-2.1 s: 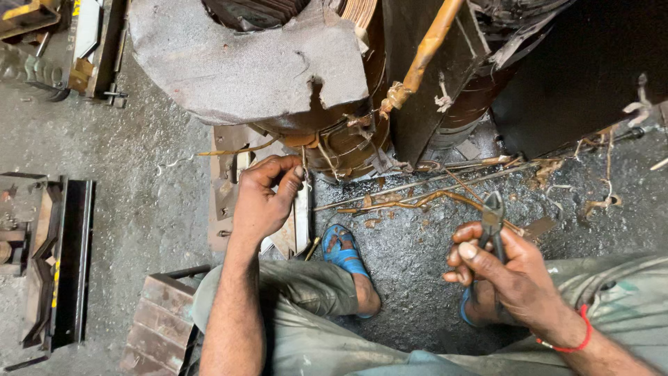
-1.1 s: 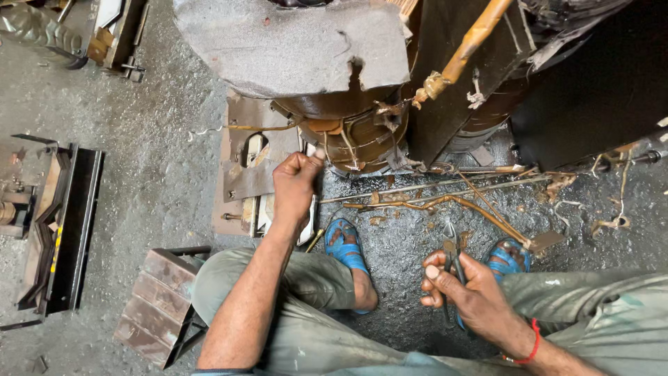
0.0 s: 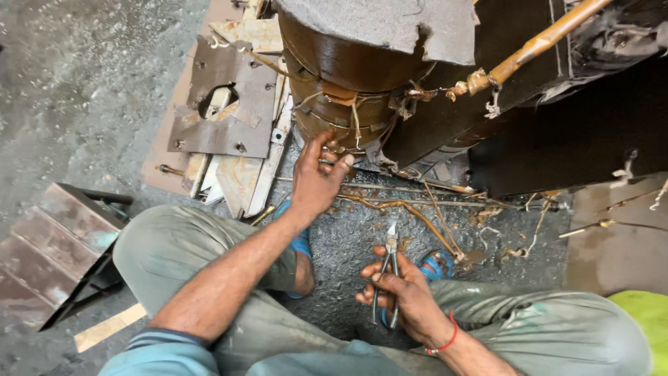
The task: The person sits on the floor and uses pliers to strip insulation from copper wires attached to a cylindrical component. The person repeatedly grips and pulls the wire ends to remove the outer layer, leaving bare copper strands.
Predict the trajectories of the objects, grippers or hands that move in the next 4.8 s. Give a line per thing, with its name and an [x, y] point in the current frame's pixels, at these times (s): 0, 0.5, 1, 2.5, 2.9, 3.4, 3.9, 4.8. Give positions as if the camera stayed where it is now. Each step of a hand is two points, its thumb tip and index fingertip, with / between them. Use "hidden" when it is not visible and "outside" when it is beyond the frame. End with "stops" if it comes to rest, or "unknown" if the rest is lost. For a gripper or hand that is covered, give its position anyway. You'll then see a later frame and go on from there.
metal cutting pliers: [390, 261] [372, 267] [388, 234] [362, 182] [372, 190] [380, 189] [371, 182] [378, 194]
long brown insulated wire: hidden [359, 123] [370, 125] [378, 143] [382, 142] [380, 140] [376, 139] [372, 141]
left hand: [347, 163]/[333, 134] [346, 147]/[337, 142] [356, 153]/[356, 139] [371, 172]/[376, 142] [379, 180]/[378, 152] [375, 172]/[376, 147] [364, 164]/[370, 144] [376, 166]/[367, 164]
right hand: [379, 277]/[374, 252] [373, 284]/[371, 253] [379, 249]/[384, 253] [375, 192]/[357, 207] [389, 195]/[374, 212] [369, 199]/[390, 175] [354, 201]/[365, 197] [379, 218]/[377, 212]

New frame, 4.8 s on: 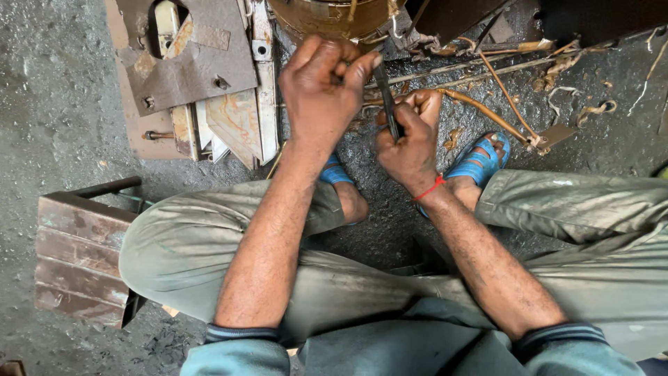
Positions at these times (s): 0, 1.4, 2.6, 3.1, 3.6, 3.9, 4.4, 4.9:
metal cutting pliers: [384, 94] [357, 81] [353, 81] [355, 76] stops
long brown insulated wire: [353, 13] [368, 30] [367, 17] [367, 10] stops
left hand: [370, 55]/[355, 57] [364, 61]/[364, 25] [366, 61]/[363, 27] [367, 58]/[361, 21] [371, 60]/[362, 27] [372, 58]/[365, 24] [370, 59]/[362, 25] [377, 60]/[367, 25]
right hand: [392, 126]/[388, 120] [325, 97]/[348, 77] [331, 97]/[355, 81] [333, 97]/[354, 83] [339, 92]/[351, 75] [346, 88]/[357, 75] [339, 92]/[359, 76] [347, 91]/[362, 79]

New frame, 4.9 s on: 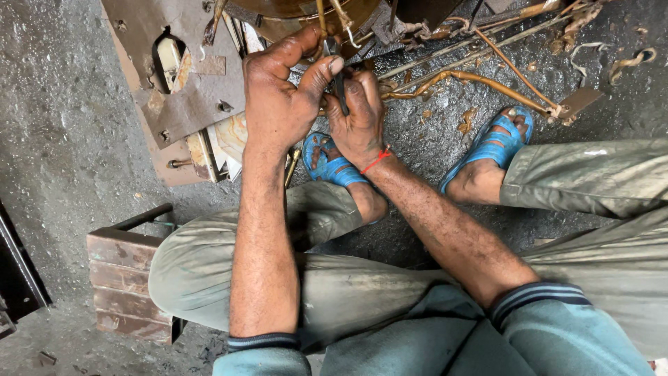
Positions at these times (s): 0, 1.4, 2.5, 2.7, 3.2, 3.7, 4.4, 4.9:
metal cutting pliers: [337, 79] [395, 126] [319, 88] [314, 91] [330, 83] [328, 89] [335, 97] [330, 103]
long brown insulated wire: [320, 16] [328, 11] [348, 9] [347, 10] [342, 10] [347, 4] outside outside
left hand: [339, 62]/[322, 29] [313, 56]/[302, 49] [328, 58]/[321, 30] [324, 59]/[320, 30] [323, 60]/[317, 28] [323, 58]/[321, 32] [338, 84]/[325, 36] [342, 98]/[328, 39]
right hand: [326, 95]/[339, 80] [396, 166]/[403, 139] [330, 113]/[319, 119] [327, 117]/[312, 130] [327, 100]/[324, 122] [330, 106]/[323, 126] [367, 126]/[361, 157] [379, 141]/[340, 164]

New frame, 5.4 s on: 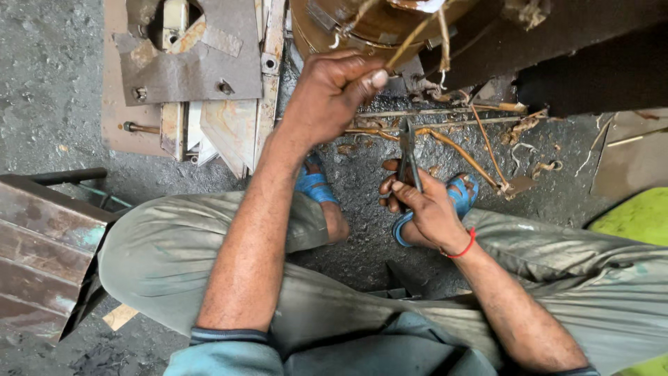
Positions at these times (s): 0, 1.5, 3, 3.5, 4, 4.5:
metal cutting pliers: [408, 159] [391, 171] [380, 138] [364, 111] [369, 104] [373, 103]
long brown insulated wire: [410, 40] [382, 37] [387, 44] [389, 61] [393, 54] [400, 53]
left hand: [387, 83]/[391, 67] [349, 83]/[353, 90] [382, 54]/[371, 62] [372, 91]/[388, 60] [373, 92]/[382, 64] [373, 97]/[382, 66]
right hand: [398, 186]/[386, 168] [384, 190]/[379, 174] [379, 166]/[380, 166] [368, 144]/[357, 149] [368, 129]/[354, 134] [368, 129]/[357, 134]

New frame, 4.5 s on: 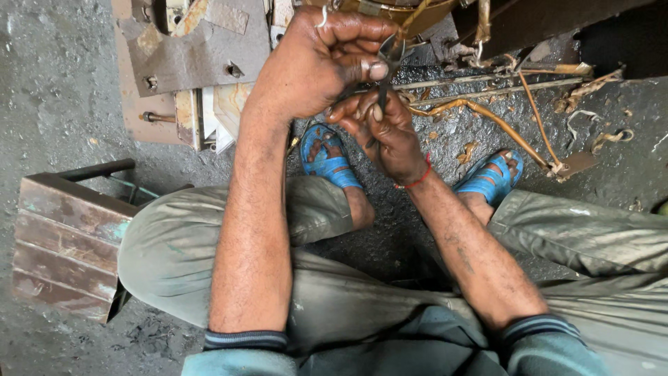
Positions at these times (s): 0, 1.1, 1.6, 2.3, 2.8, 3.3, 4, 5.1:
metal cutting pliers: [383, 79] [384, 82] [426, 105] [384, 93] [379, 93] [380, 95] [370, 84] [452, 104]
long brown insulated wire: [415, 15] [412, 12] [442, 10] [435, 14] [439, 17] [437, 12] outside [482, 6]
left hand: [383, 72]/[393, 33] [385, 72]/[389, 35] [415, 107]/[414, 42] [397, 73]/[411, 34] [401, 74]/[411, 36] [397, 72]/[406, 34] [387, 15]/[398, 39] [417, 66]/[433, 44]
right hand: [378, 110]/[365, 116] [360, 98]/[348, 118] [439, 137]/[403, 157] [364, 100]/[352, 108] [362, 99]/[351, 96] [358, 104]/[337, 104] [357, 104]/[341, 120] [476, 129]/[465, 166]

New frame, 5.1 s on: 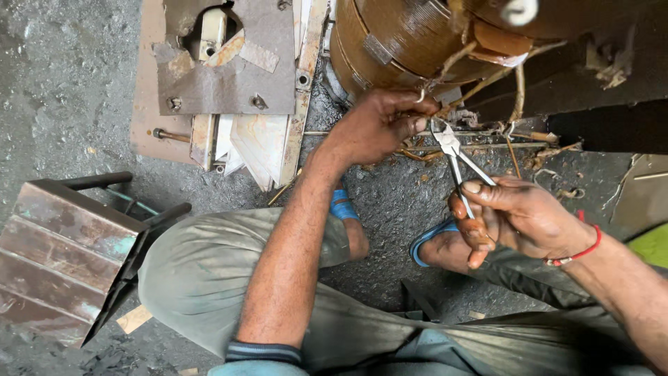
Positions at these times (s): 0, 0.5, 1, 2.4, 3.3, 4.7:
metal cutting pliers: [456, 159] [457, 158] [486, 217] [421, 139] [433, 156] [413, 130]
long brown insulated wire: [482, 86] [487, 88] [472, 69] [449, 71] [456, 69] [449, 70]
left hand: [428, 124]/[441, 108] [429, 124]/[435, 117] [403, 109]/[419, 100] [391, 101]/[394, 103] [385, 116]/[393, 97] [392, 106]/[394, 99]
right hand: [476, 182]/[465, 211] [464, 191]/[447, 209] [478, 232]/[469, 230] [438, 165]/[434, 170] [448, 182]/[442, 188] [430, 147]/[429, 159]

